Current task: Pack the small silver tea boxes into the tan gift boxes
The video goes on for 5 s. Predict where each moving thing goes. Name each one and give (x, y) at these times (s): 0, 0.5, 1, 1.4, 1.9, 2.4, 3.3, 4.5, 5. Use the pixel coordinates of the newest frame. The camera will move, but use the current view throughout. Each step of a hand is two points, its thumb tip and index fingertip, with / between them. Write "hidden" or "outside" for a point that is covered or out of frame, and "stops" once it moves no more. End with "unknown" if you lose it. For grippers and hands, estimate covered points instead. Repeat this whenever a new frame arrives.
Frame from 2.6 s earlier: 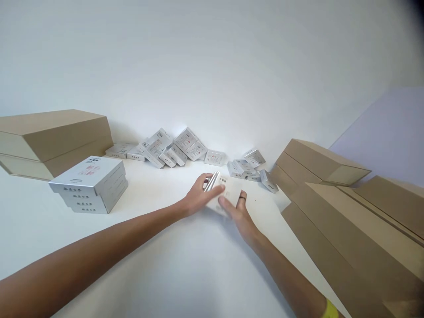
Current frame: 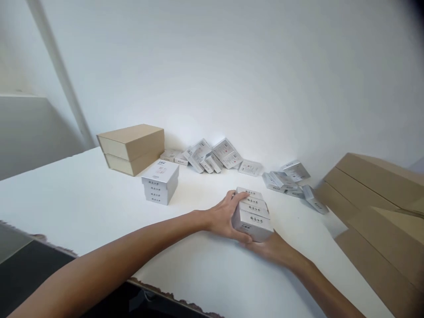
stack of four silver tea boxes: (252, 215) (237, 217) (238, 218) (240, 214) (228, 221) (228, 218) (200, 204) stops
pair of silver tea boxes: (160, 177) (160, 177) (160, 177) (160, 177) (160, 177) (160, 177) (160, 177) (158, 157) (167, 149)
pair of silver tea boxes: (160, 194) (160, 194) (160, 194) (160, 194) (160, 194) (160, 194) (160, 194) (155, 179) (167, 173)
left hand: (246, 248)/(248, 191) (227, 259)/(223, 183) (229, 256)/(232, 190) (230, 246)/(231, 184) (218, 271)/(216, 183) (222, 253)/(227, 193) (184, 199)/(190, 221) (132, 153)/(152, 160) (143, 151)/(161, 153)
right hand: (241, 238)/(246, 196) (232, 253)/(248, 193) (227, 249)/(238, 196) (227, 241)/(235, 194) (222, 261)/(245, 194) (222, 246)/(245, 193) (217, 172)/(221, 179) (173, 162)/(162, 162) (184, 152)/(176, 153)

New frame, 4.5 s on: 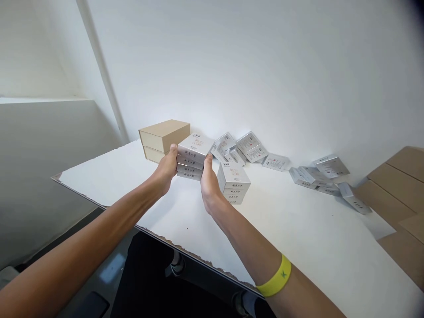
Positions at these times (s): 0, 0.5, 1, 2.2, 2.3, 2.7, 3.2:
pair of silver tea boxes: (195, 149) (205, 142) (239, 139) (248, 151) (247, 151) stops
pair of silver tea boxes: (191, 169) (202, 164) (235, 162) (242, 174) stops
left hand: (174, 145)/(188, 152) (185, 143)/(197, 145) (215, 136)/(231, 145) (232, 139)/(247, 145) (232, 138)/(248, 144) (206, 149)/(206, 157) (225, 155)/(239, 160)
right hand: (210, 153)/(197, 154) (223, 144)/(210, 146) (259, 139)/(237, 143) unknown

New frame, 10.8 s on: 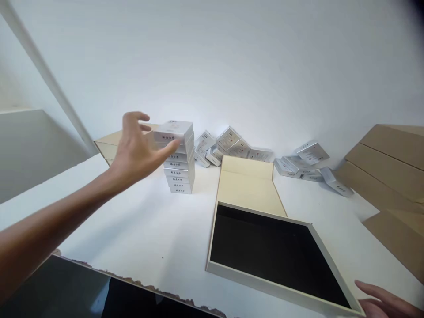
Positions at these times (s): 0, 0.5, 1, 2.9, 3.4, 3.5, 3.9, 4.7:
pair of silver tea boxes: (176, 136) (178, 136) (266, 236) (236, 247) stops
pair of silver tea boxes: (178, 160) (178, 160) (178, 160) hidden (182, 158) (193, 158) (328, 280) (309, 253)
tan gift box with hinged lid: hidden hidden hidden hidden hidden hidden (256, 249) (247, 249)
left hand: (180, 146)/(153, 121) (195, 145)/(188, 131) (256, 260)/(280, 226) (232, 161)/(218, 137) (205, 161)/(193, 131) (210, 163)/(199, 131) (314, 306)/(321, 244) (323, 298)/(297, 224)

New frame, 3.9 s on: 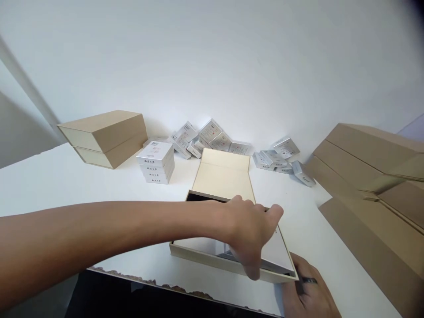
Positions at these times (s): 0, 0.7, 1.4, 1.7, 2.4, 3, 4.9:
pair of silver tea boxes: (197, 245) (197, 245) (197, 245) (216, 242) (211, 257) (204, 241) (204, 241)
pair of silver tea boxes: (270, 250) (260, 230) (263, 251) (244, 242) (249, 252) stops
tan gift box with hinged lid: (229, 234) (219, 233) (224, 234) stops
left hand: (255, 272)/(273, 222) (264, 265)/(257, 206) (248, 301)/(264, 230) (198, 282)/(231, 218) outside/(228, 242) (170, 158)/(154, 139) (156, 159)/(148, 138)
right hand: (291, 269)/(285, 256) (291, 270)/(281, 256) (273, 266)/(265, 240) (237, 278)/(223, 231) (250, 298)/(239, 267) (231, 304)/(236, 269) (226, 293)/(227, 243)

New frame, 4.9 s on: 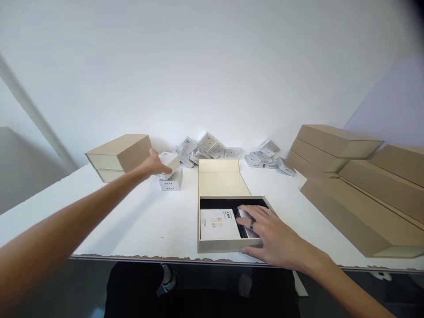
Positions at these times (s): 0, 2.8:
tan gift box with hinged lid: (232, 221) (242, 229)
left hand: (170, 170)/(160, 154) (208, 241)/(215, 195)
right hand: (240, 251)/(235, 223) outside/(244, 293)

